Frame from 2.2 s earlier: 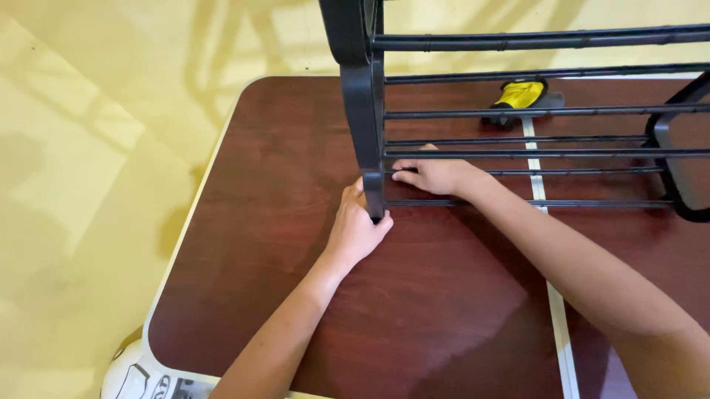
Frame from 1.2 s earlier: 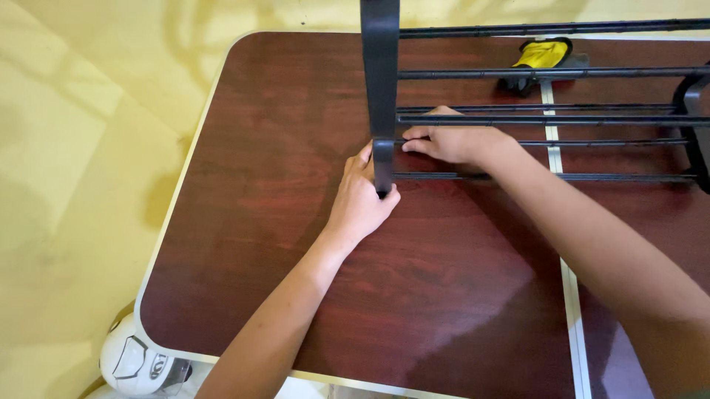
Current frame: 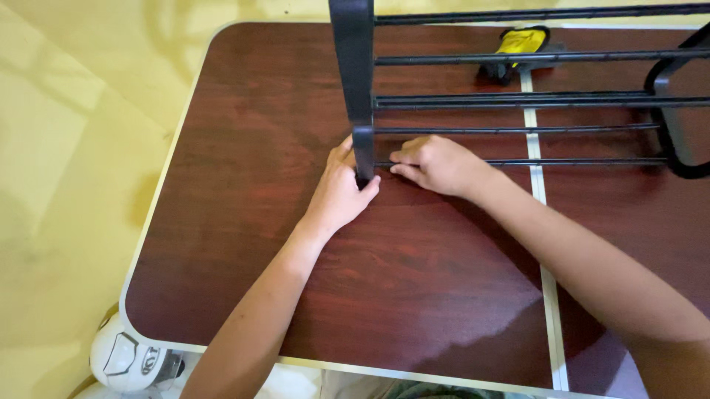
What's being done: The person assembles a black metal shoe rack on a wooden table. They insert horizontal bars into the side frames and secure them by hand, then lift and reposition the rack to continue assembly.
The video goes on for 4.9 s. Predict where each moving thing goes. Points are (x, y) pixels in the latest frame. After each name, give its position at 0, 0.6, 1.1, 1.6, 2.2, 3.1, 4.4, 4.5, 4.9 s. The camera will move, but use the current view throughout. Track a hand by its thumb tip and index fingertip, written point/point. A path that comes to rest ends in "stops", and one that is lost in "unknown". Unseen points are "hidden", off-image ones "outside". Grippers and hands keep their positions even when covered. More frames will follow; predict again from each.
black metal shoe rack: (519, 78) (544, 60) (534, 57) (525, 64) (529, 65) (494, 63) (529, 33) (533, 34) (560, 18)
left hand: (380, 178)/(376, 145) (409, 186)/(418, 159) (418, 171)/(418, 169) (412, 165)/(412, 167) (398, 164)/(400, 167) (633, 152)/(634, 152) (421, 152)/(427, 129) (398, 155)/(404, 135) (407, 168)/(413, 146)
right hand: (395, 172)/(393, 159) (432, 165)/(430, 151) (433, 173)/(434, 166) (438, 175)/(435, 158) (441, 173)/(439, 162) (690, 171)/outside (617, 180)/(629, 170) (575, 186)/(582, 170) (470, 202)/(469, 184)

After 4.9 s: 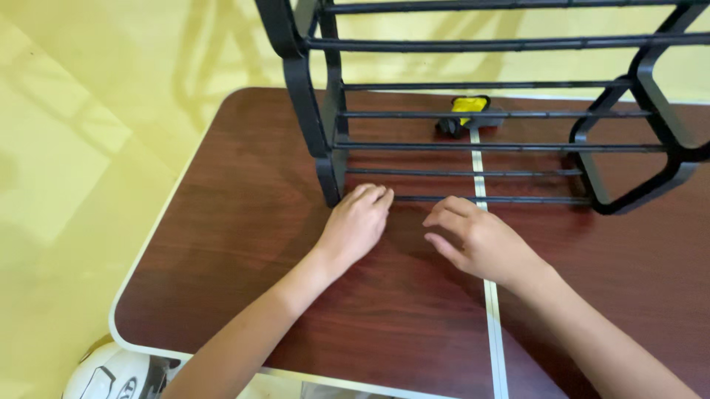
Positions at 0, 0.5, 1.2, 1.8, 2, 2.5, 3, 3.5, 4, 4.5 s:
black metal shoe rack: (488, 105) (484, 88) (491, 61) (480, 37) (474, 35) (472, 45) (468, 47) (459, 50) (467, 53) (477, 54)
left hand: (382, 211)/(388, 194) (330, 175)/(321, 144) (307, 105)/(271, 48) (318, 97)/(309, 69) (316, 95)/(311, 70) (308, 95)/(310, 90) (306, 97)/(306, 60) (307, 90)/(306, 59) (314, 91)/(311, 59) (329, 95)/(305, 37)
right hand: (429, 239)/(427, 224) (384, 170)/(380, 143) (401, 118)/(387, 94) (404, 83)/(375, 57) (386, 90)/(366, 57) (375, 85)/(361, 70) (338, 86)/(346, 87) (344, 85)/(342, 63) (336, 83)/(337, 76) (391, 93)/(393, 65)

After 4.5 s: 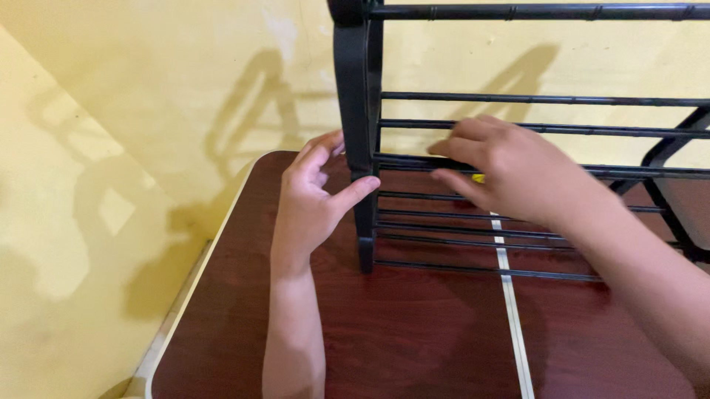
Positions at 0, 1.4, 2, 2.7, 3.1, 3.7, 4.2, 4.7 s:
black metal shoe rack: (527, 150) (610, 128) (669, 121) (683, 119) (697, 121) (699, 120) (655, 134) (610, 149)
left hand: (378, 180)/(356, 127) (685, 252)/(704, 212) outside outside outside outside outside outside
right hand: (437, 177)/(437, 150) outside outside outside outside outside outside outside

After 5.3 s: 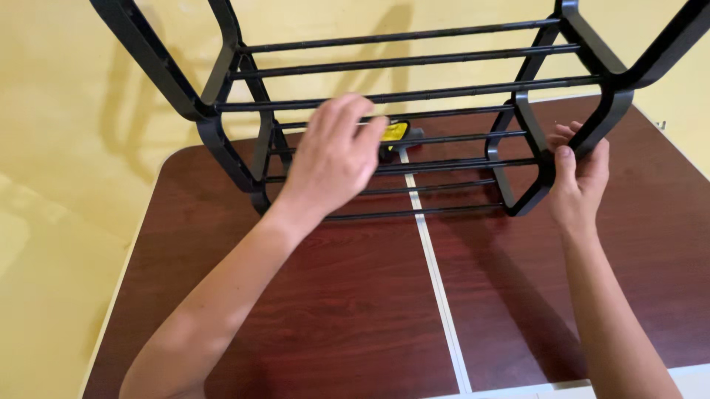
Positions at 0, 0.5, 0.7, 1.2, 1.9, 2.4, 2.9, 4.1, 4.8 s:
black metal shoe rack: (399, 100) (382, 108) (373, 105) (367, 98) (359, 107) (367, 110) (372, 114) (320, 125) (314, 124)
left hand: (378, 133)/(382, 115) (305, 124)/(325, 104) (291, 120)/(304, 106) (430, 153)/(435, 148) (492, 189)/(473, 181) (493, 189)/(478, 182) (500, 198)/(490, 171) (217, 198)/(219, 187) (220, 199)/(203, 174)
right hand: (566, 145)/(574, 125) (545, 176)/(558, 146) (526, 184)/(539, 152) (558, 177)/(597, 138) (512, 203)/(518, 173) (509, 203)/(520, 171) (516, 206)/(529, 173) (232, 186)/(236, 190) (237, 186)/(245, 173)

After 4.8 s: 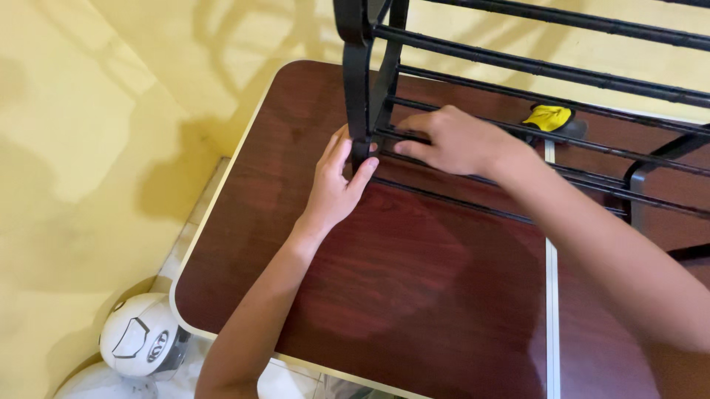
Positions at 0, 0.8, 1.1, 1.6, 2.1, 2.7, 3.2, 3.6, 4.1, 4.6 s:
black metal shoe rack: (527, 105) (535, 111) (538, 111) (544, 116) (541, 115) (553, 111) (569, 107) (621, 118) (623, 116) (561, 116)
left hand: (374, 157)/(367, 123) (371, 172)/(366, 137) (374, 173)/(366, 133) (368, 203)/(365, 191) (369, 201)/(362, 194) (368, 202)/(358, 195) (486, 274)/(475, 257) outside outside (677, 291)/(704, 211)
right hand: (396, 148)/(400, 133) (418, 160)/(434, 158) (417, 156)/(427, 151) (432, 210)/(427, 190) (427, 206)/(424, 194) (466, 224)/(459, 202) (703, 292)/outside outside (687, 296)/(679, 283) (553, 293)/(562, 275)

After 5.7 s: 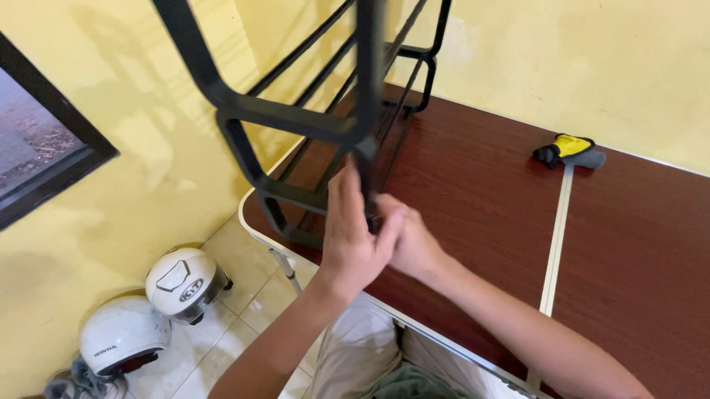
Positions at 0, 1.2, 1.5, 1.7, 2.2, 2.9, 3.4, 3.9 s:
black metal shoe rack: (327, 105) (507, 111) (585, 117) (609, 133) (593, 151) (562, 154) stops
left hand: (395, 214)/(351, 168) (318, 121)/(326, 98) (403, 104)/(410, 73) (434, 101)/(443, 72) (422, 173)/(422, 145) (426, 180)/(427, 173) stops
right hand: (362, 234)/(365, 209) (669, 197)/(697, 164) outside outside (485, 233)/(491, 202) (440, 183)/(440, 176) (440, 186)/(442, 188) (439, 187)/(443, 181)

